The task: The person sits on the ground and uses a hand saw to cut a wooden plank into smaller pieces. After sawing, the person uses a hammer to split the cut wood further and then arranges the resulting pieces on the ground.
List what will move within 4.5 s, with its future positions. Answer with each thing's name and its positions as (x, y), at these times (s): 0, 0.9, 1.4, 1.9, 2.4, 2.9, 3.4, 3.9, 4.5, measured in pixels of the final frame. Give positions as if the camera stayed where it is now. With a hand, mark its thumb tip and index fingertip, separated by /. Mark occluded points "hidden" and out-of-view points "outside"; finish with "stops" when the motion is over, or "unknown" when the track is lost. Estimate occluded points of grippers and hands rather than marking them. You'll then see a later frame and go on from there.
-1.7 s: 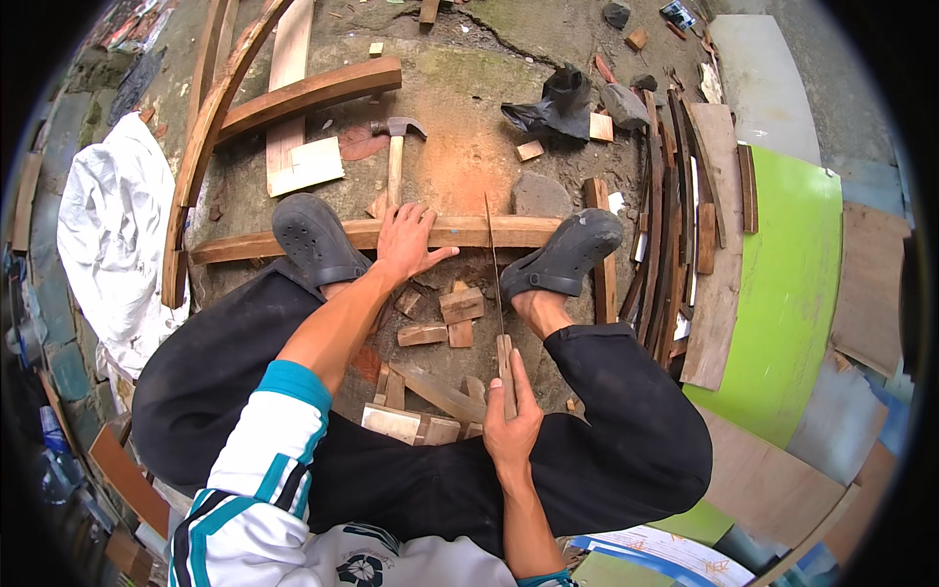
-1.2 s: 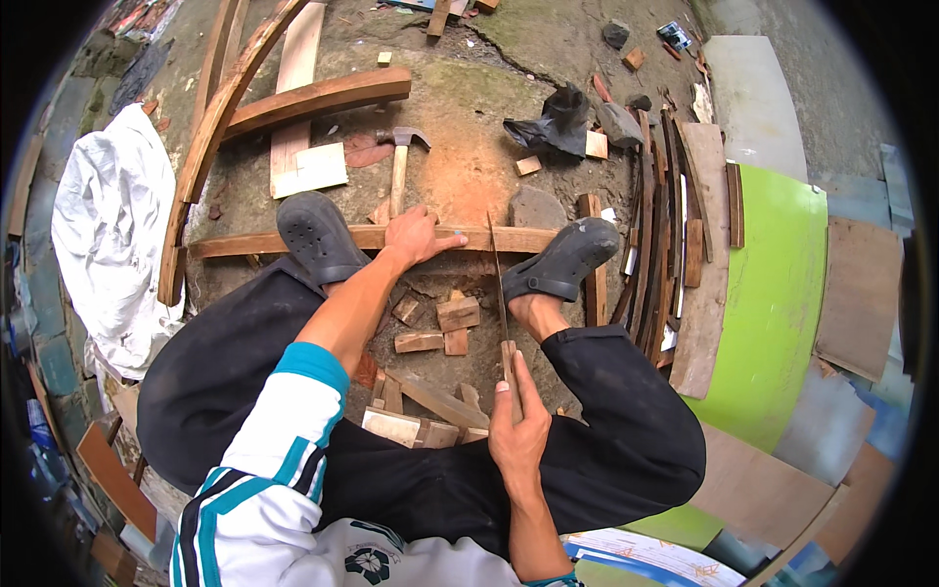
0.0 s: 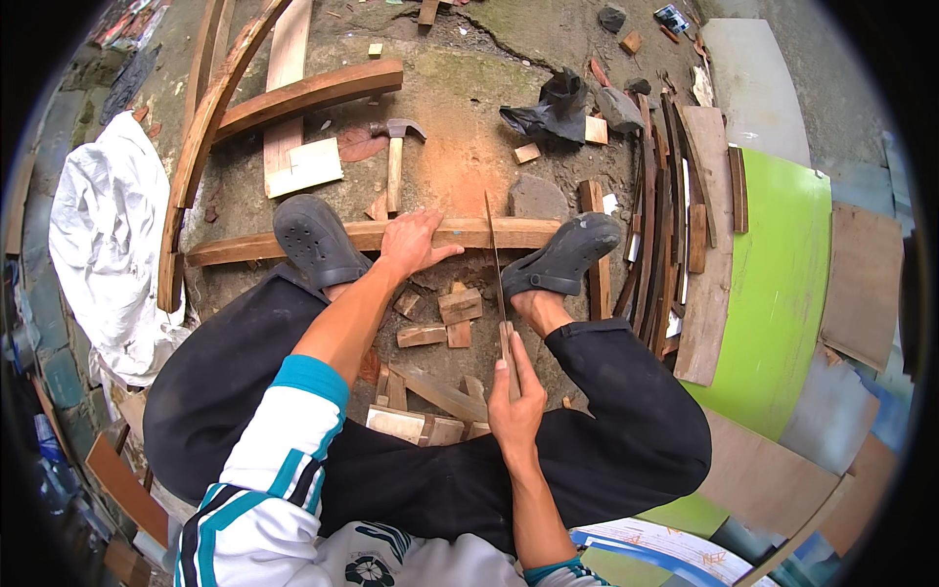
hand saw with wooden handle: (500, 301) (496, 318) (504, 321) (497, 263) (512, 314) (500, 317) (506, 315) (506, 308) (508, 269)
right hand: (502, 355)/(513, 325) (495, 364)/(507, 334) (501, 366)/(517, 330) (480, 307)/(510, 265) (508, 366)/(526, 329) (494, 370)/(512, 333) (504, 373)/(524, 335) (500, 358)/(519, 319) (502, 310)/(523, 276)

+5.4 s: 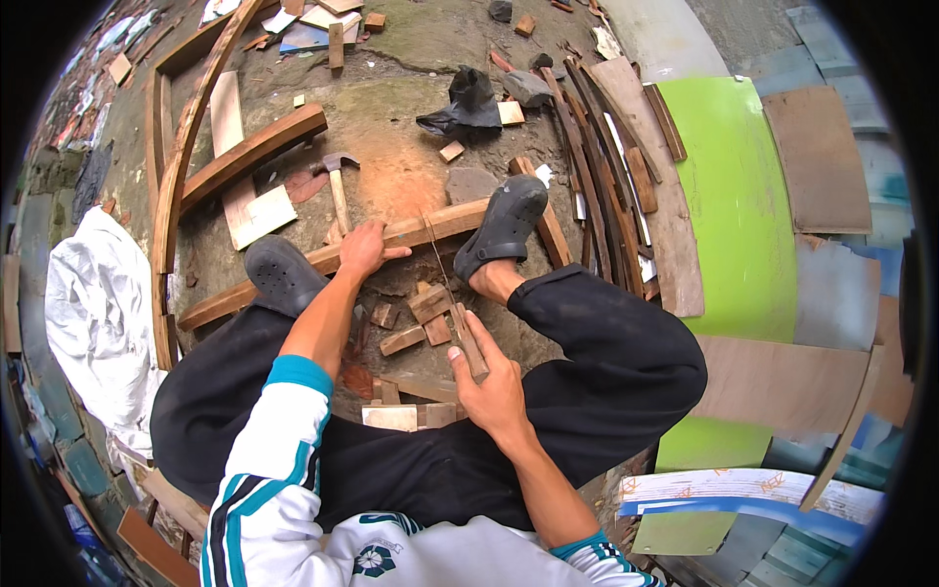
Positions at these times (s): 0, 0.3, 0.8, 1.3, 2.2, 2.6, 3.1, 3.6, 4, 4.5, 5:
hand saw with wooden handle: (450, 298) (460, 298) (460, 304) (443, 257) (447, 281) (444, 274) (447, 304) (456, 269) (455, 294) (466, 303) (447, 270)
right hand: (454, 354)/(468, 314) (464, 359)/(480, 321) (468, 368)/(481, 331) (451, 301)/(461, 273) (452, 306)/(459, 279) (450, 299)/(457, 272) (454, 344)/(463, 303) (462, 312)/(469, 284) (464, 348)/(473, 314) (480, 364)/(489, 326) (457, 315)/(464, 286)

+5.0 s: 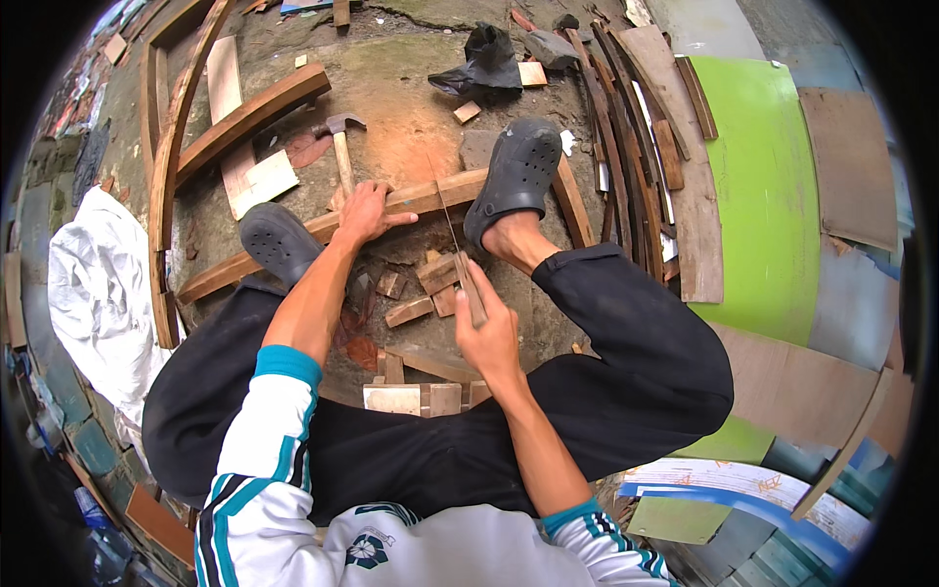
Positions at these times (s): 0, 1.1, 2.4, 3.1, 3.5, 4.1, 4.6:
hand saw with wooden handle: (456, 247) (447, 197) (447, 195) (459, 257) (453, 238) (454, 249) (469, 253)
right hand: (466, 296)/(475, 263) (450, 241)/(461, 217) (454, 239)/(464, 216) (464, 295)/(474, 263) (459, 275)/(468, 244) (465, 298)/(473, 266) (478, 305)/(489, 273)

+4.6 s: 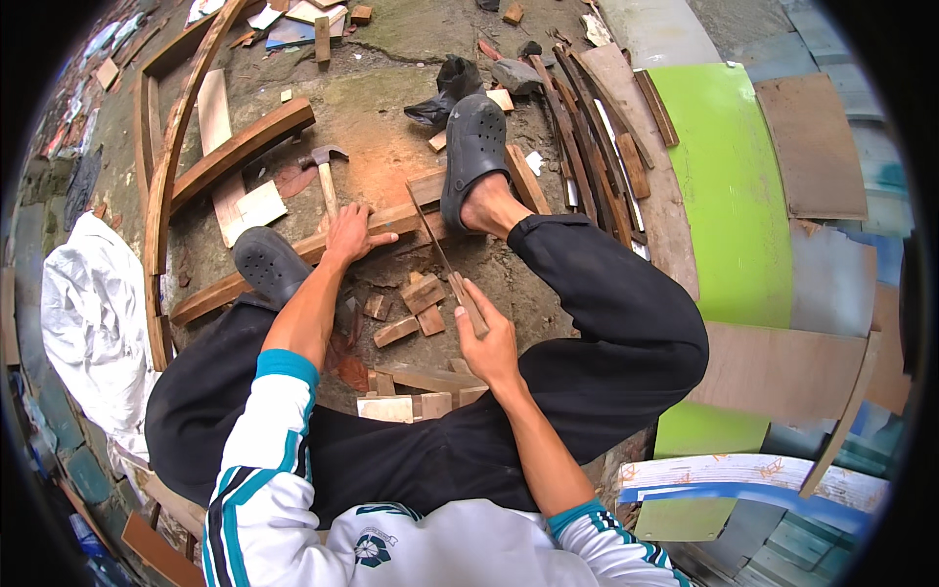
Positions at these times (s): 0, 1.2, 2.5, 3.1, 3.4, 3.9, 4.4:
hand saw with wooden handle: (448, 264) (510, 296) (505, 291) (501, 281) (492, 284) (472, 286) (465, 286)
left hand: (396, 238)/(368, 213) (385, 238)/(356, 212) (405, 216)/(379, 198) (378, 238)/(370, 212) (376, 221)/(371, 199) (403, 224)/(371, 191) (411, 211)/(375, 200)
right hand: (459, 311)/(467, 282) (509, 343)/(520, 313) (502, 333)/(511, 303) (494, 331)/(503, 298) (486, 332)/(499, 298) (469, 332)/(482, 300) (462, 335)/(477, 299)

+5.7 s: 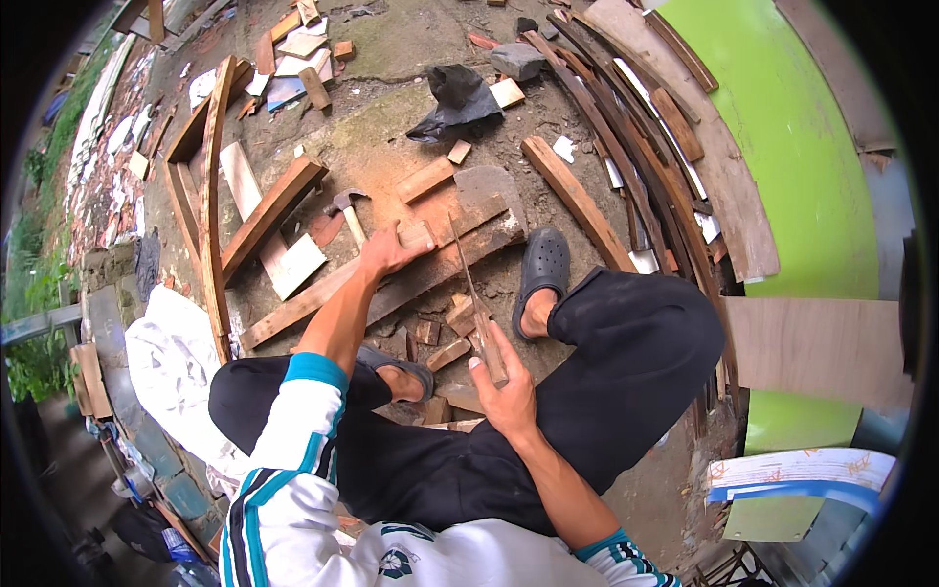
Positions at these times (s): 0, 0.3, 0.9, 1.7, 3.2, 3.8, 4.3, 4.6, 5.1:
hand saw with wooden handle: (477, 305) (474, 299) (493, 268) (455, 204) (362, 228) (299, 231) (404, 217) (434, 206) (543, 186)
long brown wooden plank: (332, 286) (330, 290) (334, 306) (354, 304) (234, 297) (254, 367) (201, 408) (225, 382) (273, 345)
left hand: (427, 245)/(391, 222) (387, 282)/(370, 249) (385, 288)/(349, 285) (355, 291)/(351, 326) (408, 338)/(396, 298) (245, 420)/(282, 319) (157, 456)/(152, 389) (159, 444)/(147, 381) (201, 407)/(187, 351)
right hand: (473, 362)/(492, 325) (466, 365)/(487, 321) (466, 346)/(469, 292) (423, 246)/(428, 212) (366, 371)/(358, 302) (317, 315)/(331, 291) (395, 300)/(406, 285) (412, 284)/(426, 271) (513, 257)/(518, 237)

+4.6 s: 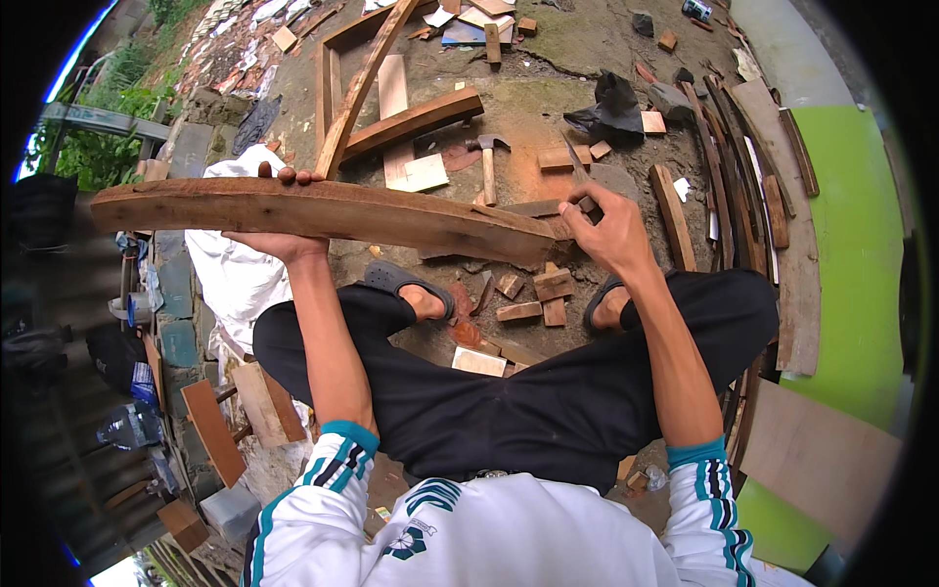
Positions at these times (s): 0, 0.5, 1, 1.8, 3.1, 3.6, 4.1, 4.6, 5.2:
hand saw with wooden handle: (581, 176) (658, 212) (661, 228) (653, 222) stops
long brown wooden plank: (337, 213) (387, 217) (391, 224) (373, 217) (320, 203) (354, 220) (344, 235) (349, 242) (353, 244)
claw hammer: (487, 167) (487, 167) (487, 167) (487, 167) (550, 175) (579, 232) (578, 236) (554, 236) (551, 243)
left hand: (221, 237)/(265, 165) (275, 240)/(303, 177) (284, 240)/(320, 187) (308, 209)/(324, 195) (296, 193)/(302, 189) (272, 240)/(296, 201) (280, 239)/(304, 199) (265, 283)/(301, 219) (253, 296)/(291, 227)
right hand: (567, 207)/(577, 206) (625, 247)/(634, 234) (630, 274)/(638, 257) (599, 224)/(607, 232) (540, 186)/(543, 191) (561, 246)/(573, 242) (557, 252)/(576, 242) (539, 253)/(555, 244) (539, 260)/(556, 251)

